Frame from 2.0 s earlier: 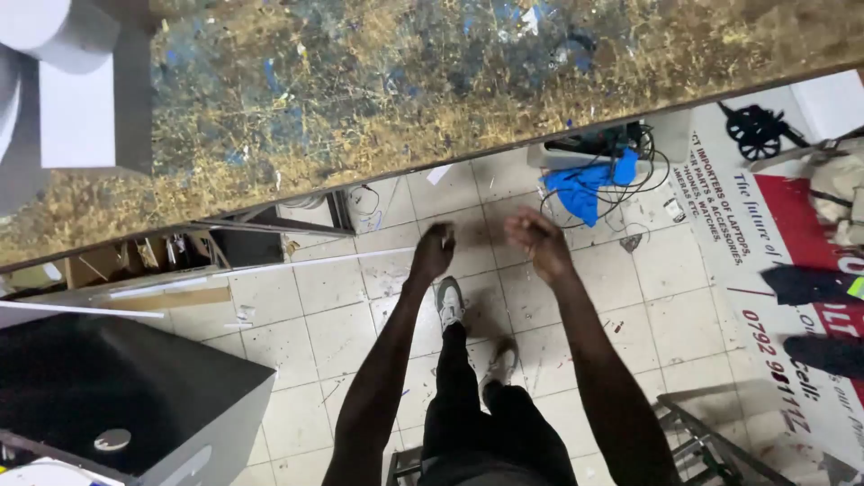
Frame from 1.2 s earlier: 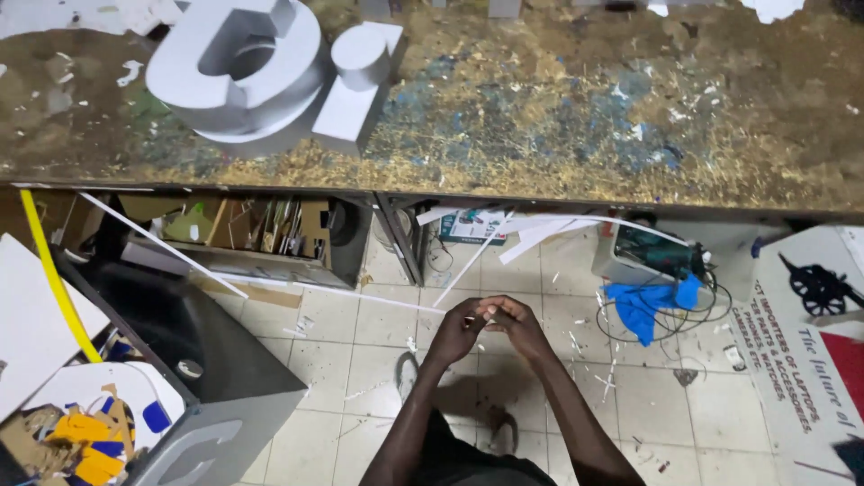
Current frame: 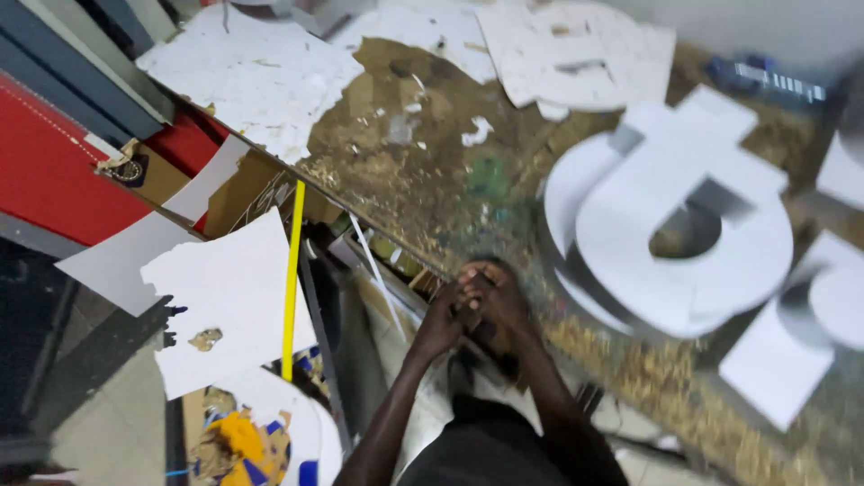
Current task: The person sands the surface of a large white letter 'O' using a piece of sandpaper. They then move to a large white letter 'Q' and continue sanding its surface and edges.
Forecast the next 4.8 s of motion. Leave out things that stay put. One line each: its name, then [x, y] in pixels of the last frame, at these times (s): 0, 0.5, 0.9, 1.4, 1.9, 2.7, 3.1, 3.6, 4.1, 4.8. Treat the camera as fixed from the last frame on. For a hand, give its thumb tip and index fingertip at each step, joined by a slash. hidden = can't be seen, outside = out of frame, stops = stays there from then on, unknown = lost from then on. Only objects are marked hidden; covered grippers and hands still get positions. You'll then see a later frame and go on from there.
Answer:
large white letter O: hidden outside outside outside outside [415, 98] [413, 90] [419, 99] [414, 91] [415, 91]
small metal blade: hidden hidden hidden hidden [373, 38] hidden hidden hidden hidden [402, 136]
left hand: [473, 298]/[472, 274] [401, 189]/[406, 183] [343, 70]/[346, 72] outside [350, 66]/[350, 79] [376, 153]/[362, 169] [396, 128]/[398, 128] [409, 139]/[411, 134] [404, 130]/[404, 127] [398, 125]/[400, 128]
right hand: [469, 268]/[464, 268] [396, 172]/[395, 177] [383, 123]/[384, 126] [364, 100]/[367, 103] [379, 52]/[378, 35] [420, 142]/[425, 143] [416, 135]/[418, 135] [416, 144]/[423, 138] [413, 134]/[421, 140] [395, 148]/[398, 142]

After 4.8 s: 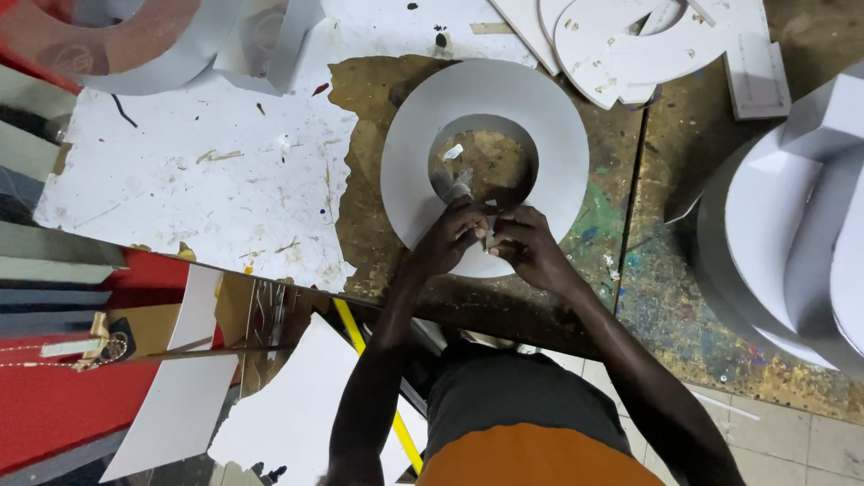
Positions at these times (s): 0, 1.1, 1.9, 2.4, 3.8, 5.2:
large white letter O: [485, 166] [485, 166] [488, 167] [488, 166] [449, 165] [477, 166]
short piece of brown protective film: hidden [484, 243] [452, 223] [379, 196] [459, 210] [439, 183]
small metal blade: [489, 232] [530, 226] [511, 206] [519, 209] hidden hidden
left hand: [488, 228]/[488, 228] [481, 234]/[485, 238] [447, 211]/[450, 212] [338, 187]/[334, 185] [361, 220]/[371, 213] [381, 221]/[384, 211]
right hand: [486, 250]/[487, 242] [545, 243]/[548, 235] [518, 217]/[521, 220] [521, 221]/[521, 209] [473, 186]/[460, 200] [401, 232]/[399, 227]

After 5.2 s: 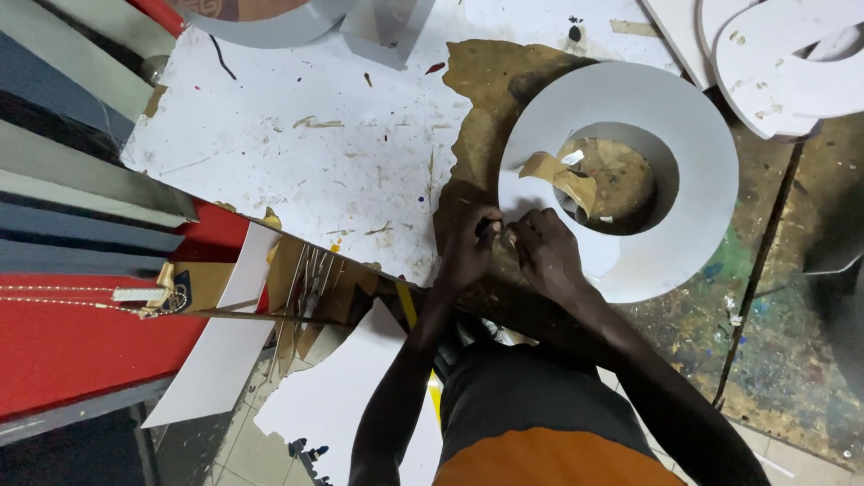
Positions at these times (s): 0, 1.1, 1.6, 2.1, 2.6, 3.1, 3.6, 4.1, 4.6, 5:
long strip of brown protective film: hidden hidden [561, 236] [601, 257] [627, 230] [707, 233] [720, 228] stops
left hand: [496, 223]/[500, 212] [502, 231]/[505, 220] [552, 256]/[541, 261] [594, 241]/[590, 256] [620, 207]/[622, 234] [640, 248]/[652, 233] [599, 232]/[622, 228] [600, 237]/[654, 224] [614, 210]/[623, 195] [607, 236]/[607, 235]
right hand: [515, 238]/[512, 231] [516, 236]/[516, 237] [555, 221]/[546, 219] [627, 248]/[620, 246] [640, 277]/[646, 265] [692, 240]/[687, 239] [711, 231]/[705, 246] stops

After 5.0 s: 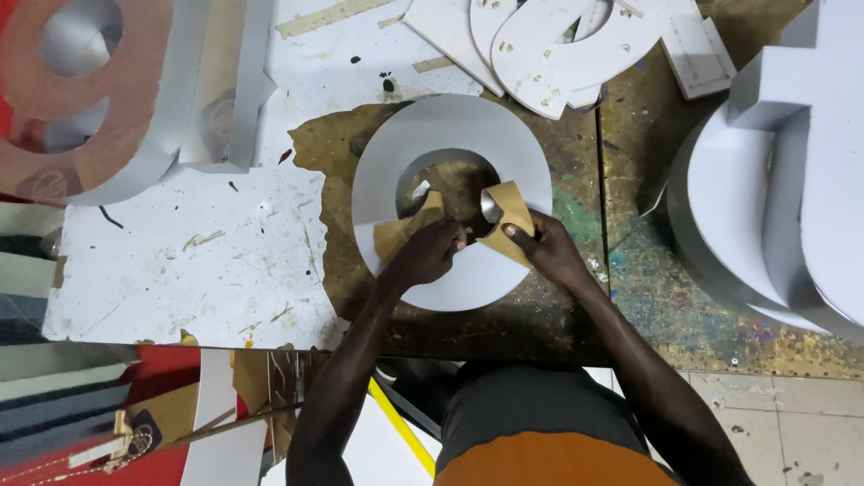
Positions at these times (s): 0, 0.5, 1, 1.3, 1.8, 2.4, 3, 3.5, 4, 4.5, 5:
large white letter O: [451, 201] [451, 201] [451, 201] [451, 201] [452, 207] [449, 206] [452, 207] [449, 210] stops
long strip of brown protective film: [506, 220] [513, 219] [516, 223] [516, 219] [532, 193] [512, 139] [475, 126] [399, 140] [431, 149] [406, 152] [390, 164]
left hand: [460, 246]/[459, 247] [494, 255]/[503, 221] [505, 246]/[496, 239] [508, 243]/[494, 240] [526, 213]/[505, 218] [502, 149]/[494, 157] [451, 132]/[441, 146] [356, 148]/[337, 161] [383, 153]/[363, 139] [513, 127]/[481, 131] [467, 104]/[475, 126]
right hand: [501, 225]/[503, 232] [508, 218]/[510, 226] [529, 227]/[533, 213] [489, 274]/[488, 269] [484, 286]/[492, 247] [483, 273]/[501, 213] [484, 270]/[508, 203] [494, 250]/[502, 200] [484, 187]/[489, 159] [482, 182]/[490, 154] [485, 185]/[478, 146]

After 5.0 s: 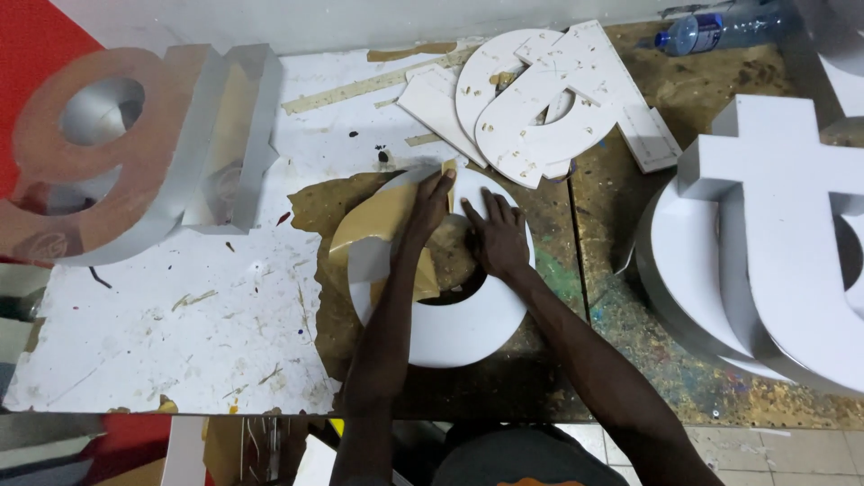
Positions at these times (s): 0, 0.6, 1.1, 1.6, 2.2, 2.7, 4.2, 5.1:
long strip of brown protective film: [385, 216] [354, 200] [276, 250] [238, 285] [241, 308] [201, 305] [381, 281] [529, 186]
short piece of brown protective film: [423, 278] [423, 278] [423, 278] [423, 278] [392, 279] [379, 262] hidden hidden
left hand: [454, 165]/[461, 183] [325, 202]/[328, 196] [202, 289]/[216, 264] [147, 317]/[157, 286] [138, 346]/[149, 318] [150, 328]/[161, 303] [322, 268]/[344, 250] [506, 151]/[517, 144]
right hand: [471, 235]/[464, 200] [474, 232]/[464, 196] [469, 231]/[462, 198] [451, 241]/[458, 205] [397, 275]/[399, 261] [408, 259]/[398, 246] [416, 305]/[436, 258] [511, 172]/[506, 179]

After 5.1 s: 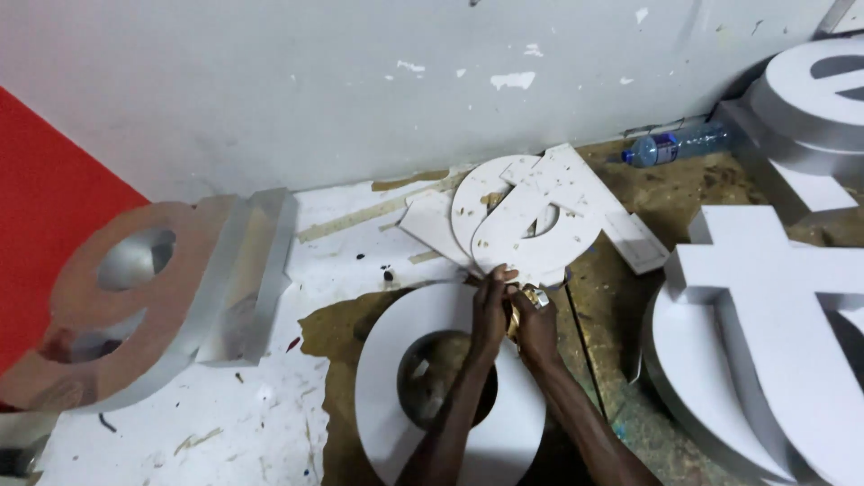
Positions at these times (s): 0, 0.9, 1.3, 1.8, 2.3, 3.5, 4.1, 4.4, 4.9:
long strip of brown protective film: [524, 305] [537, 254] [537, 329] [571, 379] [554, 406] [585, 331] [609, 288] [609, 288] hidden
left hand: [497, 274]/[507, 265] [506, 218]/[500, 189] [522, 357]/[522, 313] [599, 417]/[574, 379] [541, 416]/[523, 399] [482, 433]/[485, 411] [394, 416]/[401, 397] [313, 383]/[318, 372] [145, 375]/[156, 385]
right hand: [505, 294]/[501, 300] [536, 232]/[543, 215] [529, 310]/[528, 293] [571, 345]/[564, 347] [557, 395]/[546, 376] [606, 322]/[590, 319] [540, 302]/[547, 285] [364, 376]/[360, 362] [232, 394]/[231, 380]

